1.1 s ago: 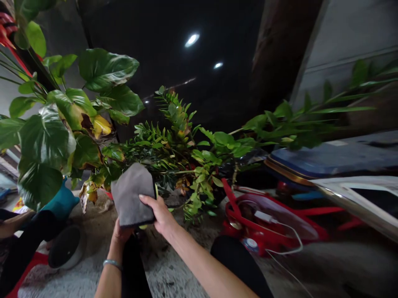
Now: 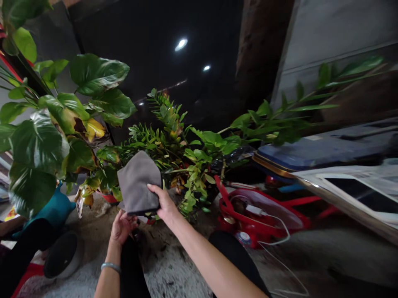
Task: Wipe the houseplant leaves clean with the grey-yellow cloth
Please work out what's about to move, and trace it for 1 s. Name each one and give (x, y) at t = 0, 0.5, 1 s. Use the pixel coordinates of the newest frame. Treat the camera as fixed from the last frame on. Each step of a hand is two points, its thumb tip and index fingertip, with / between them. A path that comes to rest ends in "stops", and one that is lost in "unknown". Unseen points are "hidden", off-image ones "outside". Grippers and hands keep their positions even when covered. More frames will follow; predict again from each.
grey-yellow cloth: (139, 184) (152, 191) (151, 192)
right hand: (146, 188)/(146, 188) (157, 191)/(159, 190) (154, 192)/(158, 191)

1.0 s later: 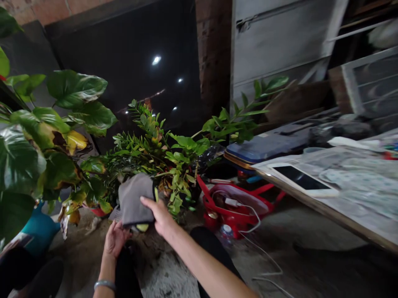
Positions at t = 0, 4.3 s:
grey-yellow cloth: (136, 200) (107, 188)
right hand: (139, 199)/(143, 198) (116, 198)/(120, 195)

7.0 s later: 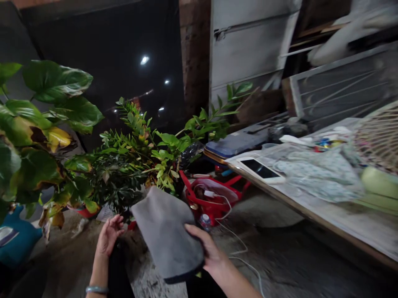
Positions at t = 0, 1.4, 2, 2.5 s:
grey-yellow cloth: (167, 233) (199, 201) (284, 135) (205, 189)
left hand: (111, 218)/(118, 217) (149, 195)/(147, 193) (176, 173)/(178, 161) (143, 200)/(152, 190)
right hand: (180, 228)/(178, 227) (204, 200)/(202, 201) (283, 142)/(281, 139) (214, 185)/(213, 184)

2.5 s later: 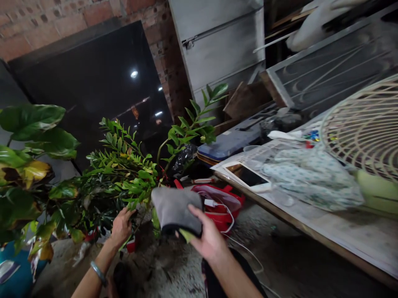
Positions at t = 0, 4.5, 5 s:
grey-yellow cloth: (177, 211) (124, 237) (121, 218)
left hand: (127, 224)/(137, 212) (128, 229)/(132, 229) (123, 232)/(123, 226)
right hand: (184, 206)/(185, 205) (127, 233)/(132, 232) (123, 221)/(125, 220)

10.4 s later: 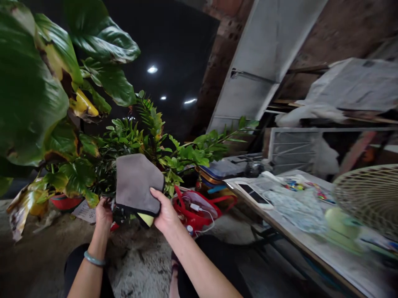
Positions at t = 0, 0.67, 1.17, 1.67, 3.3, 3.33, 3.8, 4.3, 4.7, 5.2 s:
grey-yellow cloth: (139, 185) (116, 191) (111, 179) (122, 179) (136, 247) (137, 250) (175, 260) (176, 262) (162, 263) (155, 265)
right hand: (147, 192)/(146, 192) (132, 201)/(130, 197) (128, 194)/(127, 186) (134, 192)/(134, 185) (151, 247)/(150, 241) (154, 250)/(152, 242) (183, 253)/(174, 250) (194, 265)/(180, 258) (177, 271)/(163, 255) (164, 210)/(163, 206)

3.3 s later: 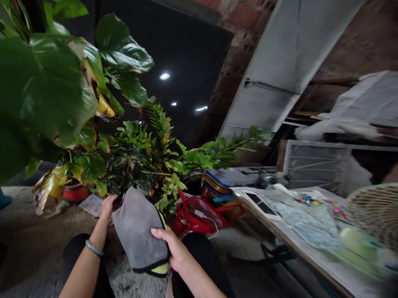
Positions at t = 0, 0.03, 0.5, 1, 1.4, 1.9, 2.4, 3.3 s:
grey-yellow cloth: (139, 230) (140, 233) (174, 246) (175, 250) (162, 248) (156, 248) (178, 215) (176, 212)
left hand: (120, 193)/(117, 196) (120, 193)/(117, 196) (140, 245)/(135, 236) (174, 261)/(165, 254) (171, 265)/(157, 249) (158, 269)/(145, 248) (180, 224)/(169, 210) (175, 218)/(166, 206)
right hand: (153, 231)/(152, 228) (156, 233)/(154, 228) (182, 240)/(173, 238) (191, 252)/(179, 247) (175, 256)/(163, 243) (167, 208)/(166, 204) (181, 189)/(175, 192) (174, 191)/(175, 193)

